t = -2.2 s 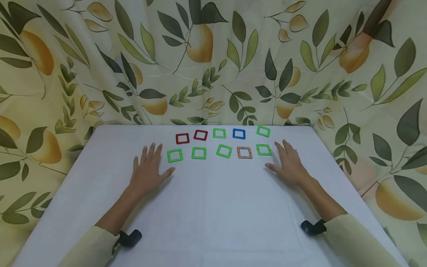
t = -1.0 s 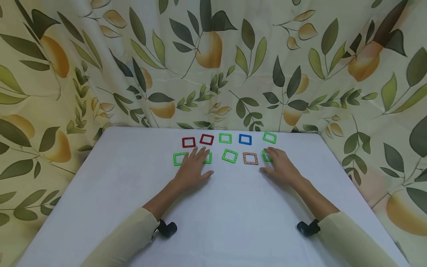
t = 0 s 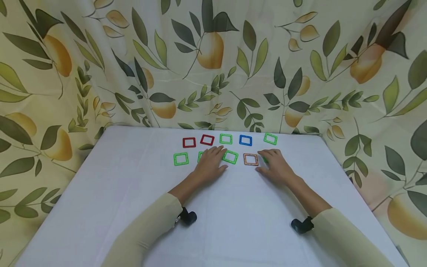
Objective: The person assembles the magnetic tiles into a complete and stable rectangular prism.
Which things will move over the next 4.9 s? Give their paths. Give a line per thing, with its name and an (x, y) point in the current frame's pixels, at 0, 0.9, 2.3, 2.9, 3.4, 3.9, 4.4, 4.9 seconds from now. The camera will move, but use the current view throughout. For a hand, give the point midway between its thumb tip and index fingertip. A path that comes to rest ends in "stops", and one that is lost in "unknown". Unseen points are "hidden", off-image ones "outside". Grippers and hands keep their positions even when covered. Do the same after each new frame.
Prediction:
green square magnetic tile: (230, 157) (231, 158) (231, 162) (230, 162) (230, 163) (229, 165) stops
orange square magnetic tile: (251, 159) (250, 159) (244, 162) (244, 163) (245, 164) (244, 166) stops
left hand: (235, 157) (240, 159) (239, 161) (231, 158) (220, 156) (216, 157) (215, 158) (213, 159)
right hand: (264, 160) (261, 158) (251, 162) (251, 164) (251, 165) (252, 167) stops

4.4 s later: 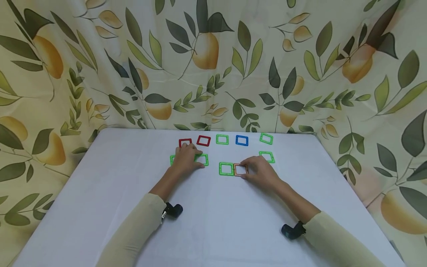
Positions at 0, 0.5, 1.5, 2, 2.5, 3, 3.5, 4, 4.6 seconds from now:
green square magnetic tile: (202, 159) (201, 161) (204, 155) (209, 156) (212, 163) stops
left hand: (211, 158) (210, 160) (213, 156) (217, 157) (220, 162) stops

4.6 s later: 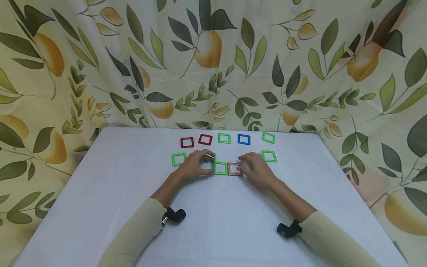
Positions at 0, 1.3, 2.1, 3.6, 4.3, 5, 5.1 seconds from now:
green square magnetic tile: (269, 156) (268, 155) (269, 156) (266, 158) (262, 159) (254, 158) (253, 158)
right hand: (245, 164) (271, 153) (277, 153) (276, 159) (274, 159) (267, 159) (266, 159)

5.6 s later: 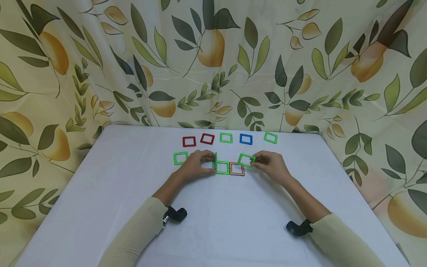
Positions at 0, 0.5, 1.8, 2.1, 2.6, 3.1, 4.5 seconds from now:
green square magnetic tile: (246, 161) (236, 166) (224, 169) stops
right hand: (259, 162) (248, 166) (236, 169) (236, 169) (237, 169) (237, 169) (245, 163)

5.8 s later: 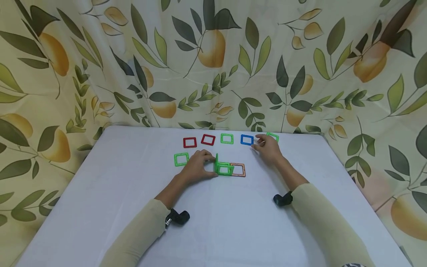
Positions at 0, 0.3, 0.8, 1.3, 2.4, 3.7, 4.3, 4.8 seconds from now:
blue square magnetic tile: (248, 139) (248, 139) (247, 140) (247, 140) (249, 143) (245, 154) (246, 162) (243, 169)
right hand: (262, 141) (261, 140) (260, 139) (260, 139) (260, 143) (259, 153) (259, 162) (257, 168)

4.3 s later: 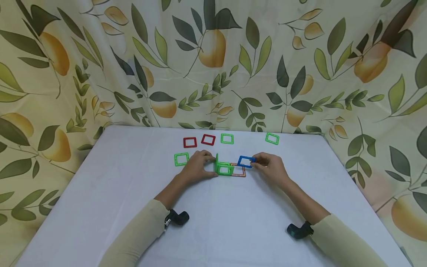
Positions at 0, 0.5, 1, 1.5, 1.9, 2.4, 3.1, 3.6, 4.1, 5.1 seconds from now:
blue square magnetic tile: (246, 162) (243, 169) stops
right hand: (259, 162) (257, 168) (255, 172) (253, 172) (251, 174) (250, 175) (244, 173) (244, 173) (244, 175) (241, 172)

